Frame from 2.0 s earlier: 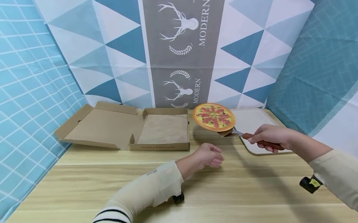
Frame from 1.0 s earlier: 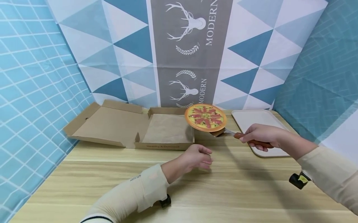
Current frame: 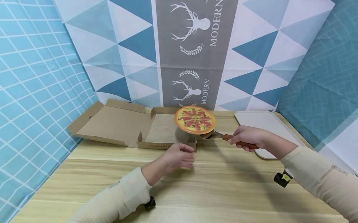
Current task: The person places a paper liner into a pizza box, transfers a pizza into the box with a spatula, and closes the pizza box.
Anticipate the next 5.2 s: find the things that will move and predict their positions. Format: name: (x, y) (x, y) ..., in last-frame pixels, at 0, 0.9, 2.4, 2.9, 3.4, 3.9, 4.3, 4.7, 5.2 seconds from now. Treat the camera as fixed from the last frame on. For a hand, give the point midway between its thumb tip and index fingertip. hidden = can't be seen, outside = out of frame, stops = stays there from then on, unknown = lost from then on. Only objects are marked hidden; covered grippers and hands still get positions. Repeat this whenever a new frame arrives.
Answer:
round toy pizza: (195, 120) (187, 120) (185, 117) (185, 116) (184, 116) (183, 115) (181, 118) (180, 118) (177, 119)
metal spatula with wooden handle: (219, 135) (210, 134) (207, 132) (207, 130) (206, 131) (206, 130) (202, 130) (201, 131) (198, 130)
left hand: (191, 155) (173, 150) (144, 136) stops
right hand: (227, 145) (219, 146) (215, 142) (218, 142) (215, 142) (214, 141) (212, 140) (210, 139) (206, 137)

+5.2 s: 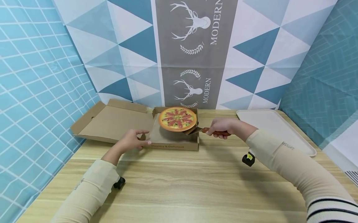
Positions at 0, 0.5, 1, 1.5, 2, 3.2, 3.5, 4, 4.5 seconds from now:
round toy pizza: (178, 119) (176, 121) (177, 120) (177, 119) (173, 122) (172, 125) stops
right hand: (208, 136) (206, 137) (207, 134) (208, 130) (203, 129) (200, 129) (200, 129) (204, 128) (210, 125)

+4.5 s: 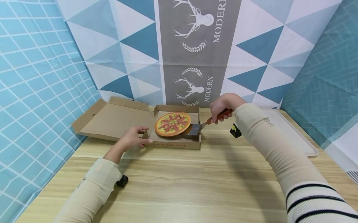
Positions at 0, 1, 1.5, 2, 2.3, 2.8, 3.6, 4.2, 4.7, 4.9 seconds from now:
metal spatula with wooden handle: (202, 126) (212, 123) (221, 120) (219, 123) (215, 127) (209, 127) (210, 127) (231, 127) (248, 129) (255, 130)
right hand: (212, 124) (225, 117) (235, 114) (236, 121) (230, 129) (221, 135) (219, 139) (233, 141) (248, 143) (253, 143)

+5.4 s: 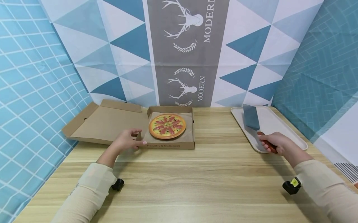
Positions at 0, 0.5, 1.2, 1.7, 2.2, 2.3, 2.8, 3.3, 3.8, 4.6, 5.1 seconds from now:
metal spatula with wooden handle: (257, 129) (266, 130) (268, 131) (269, 131) stops
left hand: (140, 137) (140, 137) (140, 137) (140, 137) (140, 137) (140, 137) (139, 136) (136, 137) (135, 137) (98, 134) (81, 138)
right hand: (256, 140) (268, 141) (274, 143) unknown

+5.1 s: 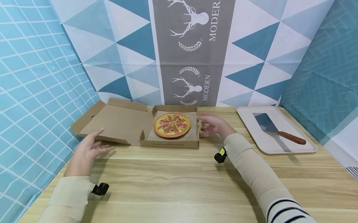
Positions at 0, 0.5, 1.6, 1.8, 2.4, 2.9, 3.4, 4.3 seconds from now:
round toy pizza: (172, 125) (172, 125) (172, 127) (173, 128) (173, 131) (173, 132) (173, 132) (175, 135)
brown cardboard pizza box: (147, 126) (147, 125) (146, 124) (146, 124) (148, 123) (150, 122) (151, 122) (156, 121)
left hand: (88, 135) (90, 134) (93, 124) (94, 122) (100, 117) (106, 114) (106, 112) (114, 108)
right hand: (197, 116) (196, 122) (196, 126) (197, 128) (197, 134) (196, 137) (202, 116) (204, 127)

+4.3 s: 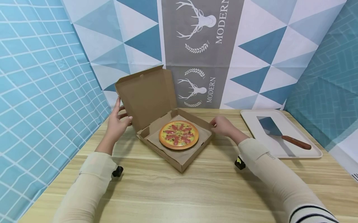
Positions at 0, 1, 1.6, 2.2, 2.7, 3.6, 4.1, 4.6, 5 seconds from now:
round toy pizza: (179, 135) (189, 141) stops
brown cardboard pizza box: (161, 121) (181, 122) (188, 122) (189, 122) (189, 122) (190, 122) (190, 122) stops
left hand: (121, 107) (146, 99) (156, 96) (160, 94) (158, 82) (159, 71) (163, 75) (161, 71) (162, 69)
right hand: (208, 128) (222, 148) (220, 156) (219, 144) (220, 86) (211, 71) (210, 74) (209, 71) (211, 68)

